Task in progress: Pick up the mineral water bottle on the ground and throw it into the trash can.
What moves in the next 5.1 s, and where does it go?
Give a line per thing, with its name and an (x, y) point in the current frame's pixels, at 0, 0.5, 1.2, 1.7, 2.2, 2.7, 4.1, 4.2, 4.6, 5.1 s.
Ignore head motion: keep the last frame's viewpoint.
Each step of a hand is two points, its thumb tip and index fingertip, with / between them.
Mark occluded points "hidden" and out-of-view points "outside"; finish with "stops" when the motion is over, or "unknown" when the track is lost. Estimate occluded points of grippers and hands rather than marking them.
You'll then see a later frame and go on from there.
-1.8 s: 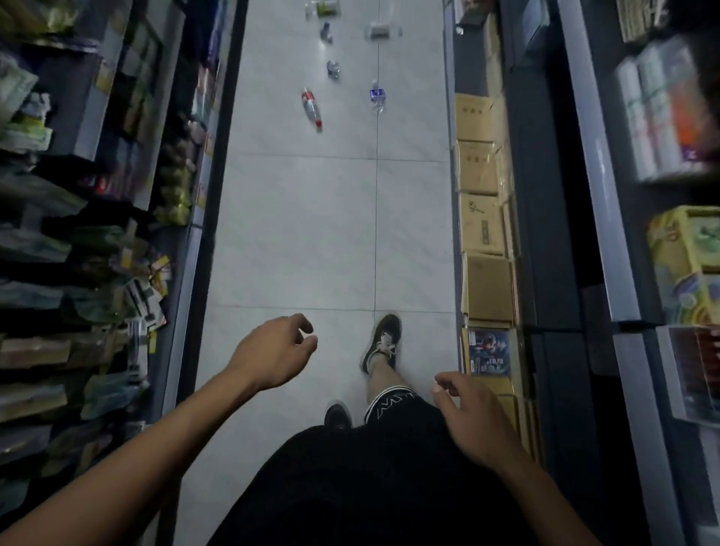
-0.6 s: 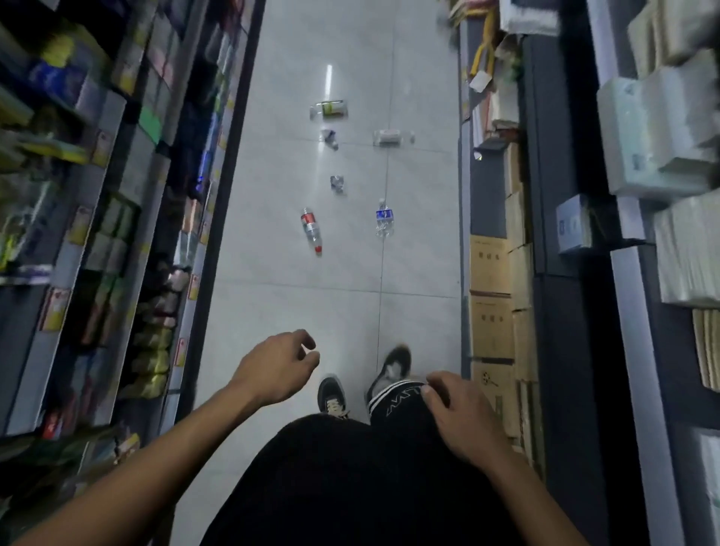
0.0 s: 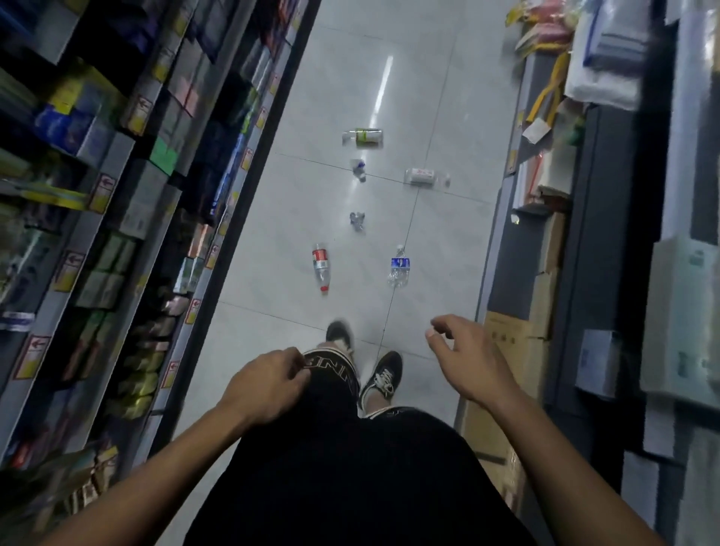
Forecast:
clear water bottle with red label and red cap: (322, 268) (322, 268) (322, 268) (322, 268) (331, 267) (364, 212) (389, 179) (395, 199) (380, 349) (311, 496)
clear water bottle with blue label and white cap: (399, 267) (399, 267) (399, 267) (395, 267) (387, 265) (410, 216) (422, 290) (415, 316) (317, 475) (153, 537)
left hand: (310, 364)/(306, 363) (334, 241)/(333, 244) (363, 256)/(364, 260) (343, 270)/(337, 267) (343, 269)/(326, 262) (373, 214)/(356, 198) (363, 195)/(393, 161) (366, 219)/(403, 187) (336, 352)/(393, 347) (279, 464)/(322, 523)
right hand: (431, 324)/(431, 317) (419, 245)/(420, 249) (387, 268)/(397, 264) (385, 279)/(404, 267) (383, 274)/(395, 267) (401, 229)/(419, 215) (387, 289)/(425, 304) (376, 315)/(409, 333) (281, 452)/(300, 485) (156, 493)/(148, 529)

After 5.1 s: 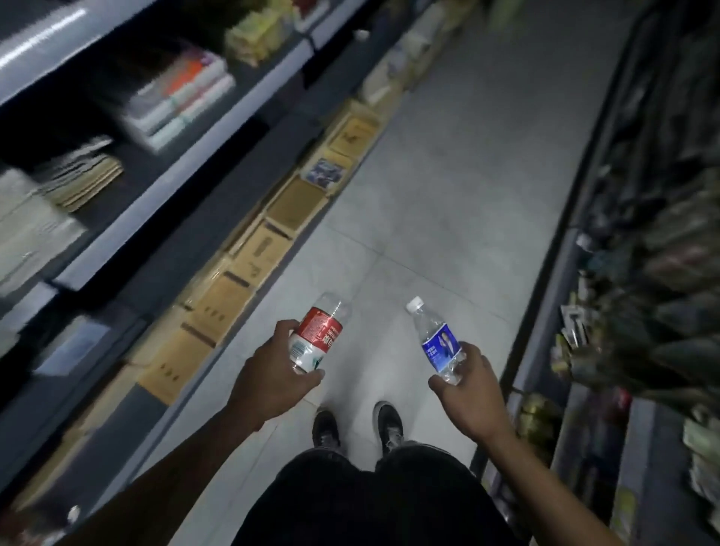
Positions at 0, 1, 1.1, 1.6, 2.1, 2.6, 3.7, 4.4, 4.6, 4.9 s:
clear water bottle with red label and red cap: (314, 339) (432, 256) (428, 243) (477, 143) (545, 93) (547, 41) outside outside outside outside
clear water bottle with blue label and white cap: (440, 346) (551, 255) (548, 233) (567, 171) (634, 118) (645, 34) outside outside outside outside
left hand: (327, 376)/(302, 324) (444, 283)/(430, 242) (438, 264)/(424, 226) (482, 157)/(476, 127) (556, 99)/(545, 75) (562, 42)/(548, 25) outside outside outside outside
right hand: (434, 381)/(447, 351) (537, 277)/(551, 265) (533, 253)/(548, 239) (556, 184)/(569, 182) (624, 126)/(635, 126) (637, 46)/(645, 46) outside outside outside outside

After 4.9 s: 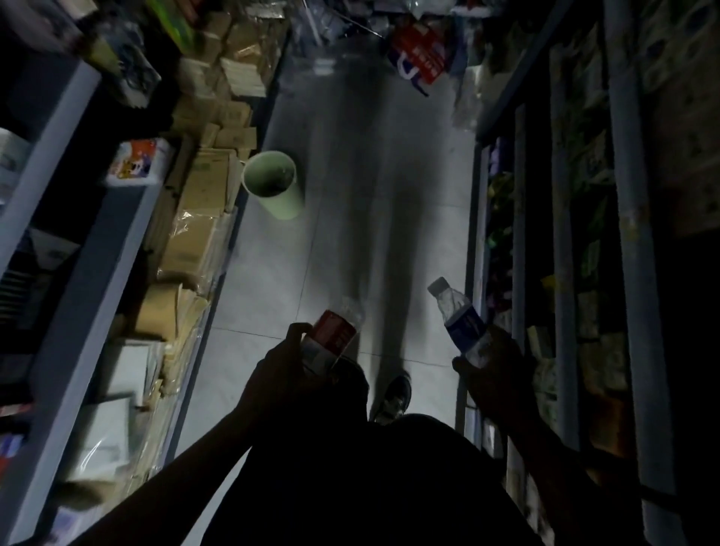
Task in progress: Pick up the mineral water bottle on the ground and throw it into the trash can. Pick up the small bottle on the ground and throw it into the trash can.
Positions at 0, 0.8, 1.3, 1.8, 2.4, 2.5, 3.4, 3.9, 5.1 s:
clear water bottle with red label and red cap: (327, 340) (355, 125) (361, 69) (319, 26) (270, 44) (268, 63) (268, 175) (268, 175) hidden
clear water bottle with blue label and white cap: (465, 328) (463, 151) (450, 15) outside outside outside (261, 157) (261, 157) hidden
left hand: (336, 373)/(311, 322) (365, 120)/(347, 88) (381, 47)/(353, 34) outside (278, 3)/(258, 26) (269, 26)/(257, 45) (274, 156)/(279, 163) (262, 104)/(262, 118) (301, 117)/(313, 139)
right hand: (452, 355)/(475, 325) (453, 166)/(475, 150) (449, 29)/(457, 22) outside outside outside (275, 149)/(287, 153) (260, 91)/(263, 100) (226, 121)/(226, 139)

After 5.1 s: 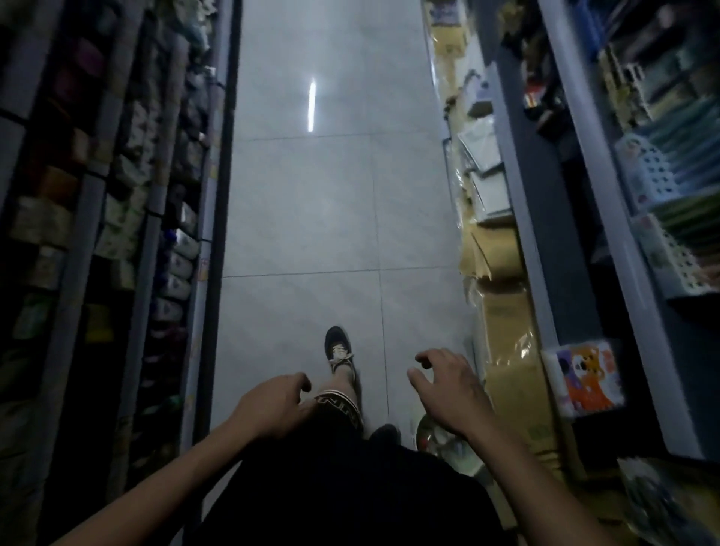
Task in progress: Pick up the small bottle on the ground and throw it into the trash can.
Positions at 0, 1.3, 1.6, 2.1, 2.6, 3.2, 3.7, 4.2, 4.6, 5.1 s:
left hand: (319, 398)/(309, 384) (320, 80)/(314, 93) (298, 19)/(294, 33) outside outside outside outside outside outside outside
right hand: (412, 367)/(416, 356) (396, 38)/(400, 52) outside/(379, 9) outside outside outside outside outside outside outside

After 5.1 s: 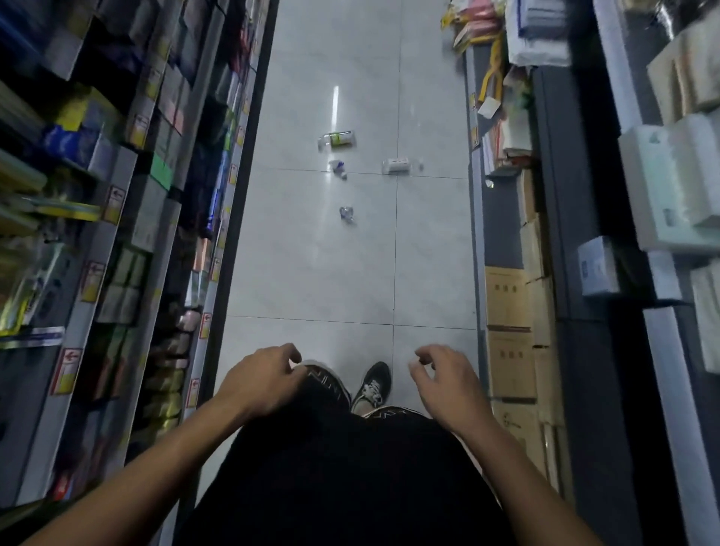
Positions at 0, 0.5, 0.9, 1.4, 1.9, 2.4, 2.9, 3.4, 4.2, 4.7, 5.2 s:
small crushed clear bottle with blue label: (339, 169) (339, 169) (339, 169) (339, 169) (339, 169) (339, 169) (340, 168) (342, 153) outside outside (395, 21)
small crushed clear bottle with blue label: (347, 215) (347, 215) (347, 215) (347, 215) (347, 215) (347, 215) (348, 203) (350, 190) (401, 13) (417, 2) (386, 77)
left hand: (305, 361)/(301, 354) (316, 214)/(313, 218) (352, 103)/(349, 112) (355, 43)/(351, 53) (313, 25)/(310, 47) (331, 126)/(332, 130) (349, 173)/(342, 160) (348, 153)/(345, 142) outside outside (381, 13)/(411, 25)
right hand: (414, 352)/(415, 349) (417, 196)/(417, 201) (444, 137)/(443, 144) (433, 31)/(431, 45) (369, 34)/(372, 49) (339, 153)/(342, 157) (344, 211)/(346, 200) (349, 182)/(357, 180) (396, 12)/(397, 4) outside (378, 61)/(405, 79)

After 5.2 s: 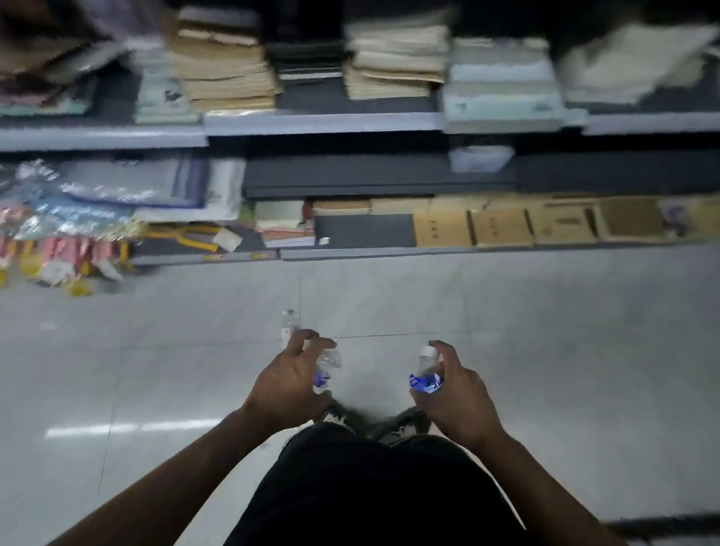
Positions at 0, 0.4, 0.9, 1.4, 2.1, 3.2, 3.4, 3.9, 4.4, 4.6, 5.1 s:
small crushed clear bottle with blue label: (324, 369) (499, 366) (586, 377) (686, 440) outside outside outside outside outside outside outside
small crushed clear bottle with blue label: (426, 375) (594, 438) (634, 518) outside outside outside outside outside outside outside outside
left hand: (334, 392)/(339, 347) (494, 393)/(514, 356) (567, 397)/(602, 380) (665, 451)/(696, 442) outside outside outside outside outside outside outside
right hand: (418, 389)/(436, 349) (575, 441)/(612, 419) (608, 498)/(662, 518) outside outside outside outside outside outside outside outside

